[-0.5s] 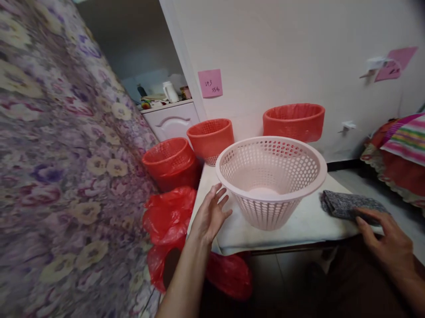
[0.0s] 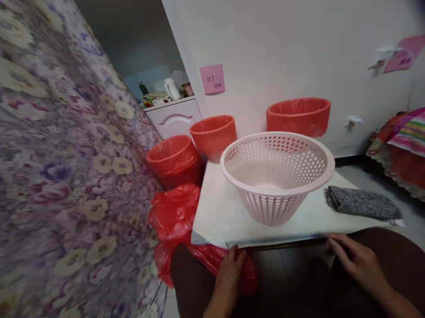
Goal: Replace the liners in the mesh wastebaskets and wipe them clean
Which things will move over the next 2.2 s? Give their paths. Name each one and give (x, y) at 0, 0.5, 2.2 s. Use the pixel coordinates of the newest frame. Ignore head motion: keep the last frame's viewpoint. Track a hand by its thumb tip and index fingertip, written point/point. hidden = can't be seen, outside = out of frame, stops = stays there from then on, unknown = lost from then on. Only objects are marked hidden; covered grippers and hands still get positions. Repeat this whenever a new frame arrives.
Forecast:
red plastic liner bag: (164, 261) (164, 261) (159, 269)
left hand: (239, 274)/(246, 251) (244, 274)/(251, 263) (120, 263)/(111, 252)

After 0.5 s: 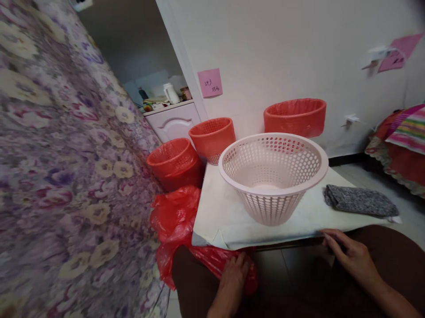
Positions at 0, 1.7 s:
red plastic liner bag: (166, 262) (160, 269)
left hand: (244, 274)/(252, 263) (123, 263)/(114, 253)

